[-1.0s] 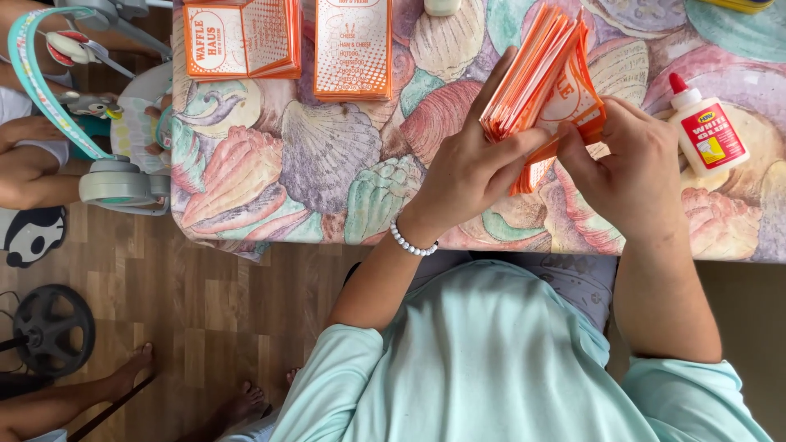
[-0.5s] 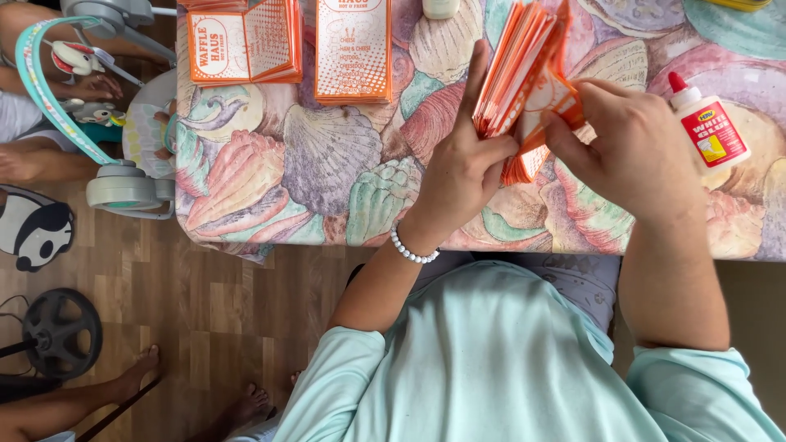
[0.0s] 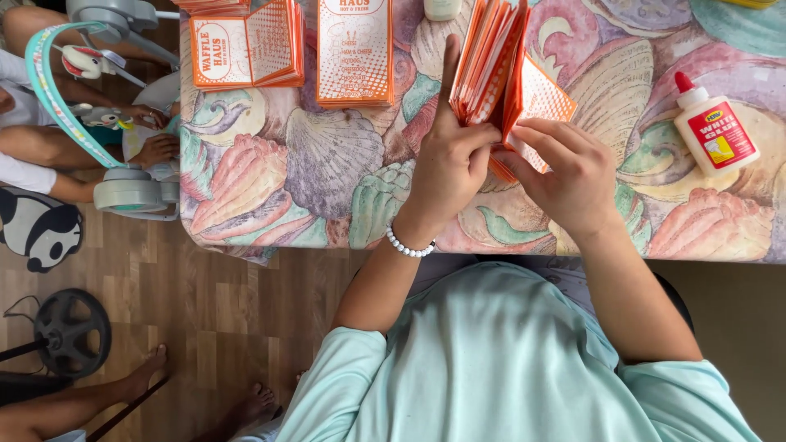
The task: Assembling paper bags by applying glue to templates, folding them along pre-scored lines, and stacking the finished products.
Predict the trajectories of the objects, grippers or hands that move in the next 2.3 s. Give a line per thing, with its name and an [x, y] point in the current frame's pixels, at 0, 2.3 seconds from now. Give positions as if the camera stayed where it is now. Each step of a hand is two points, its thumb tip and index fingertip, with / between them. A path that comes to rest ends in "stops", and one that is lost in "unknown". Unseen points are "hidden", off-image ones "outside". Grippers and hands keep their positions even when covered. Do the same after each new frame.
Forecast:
stack of orange and white paper bags: [506, 83] [592, 158]
left hand: [486, 127]/[494, 156] [540, 207]/[570, 71]

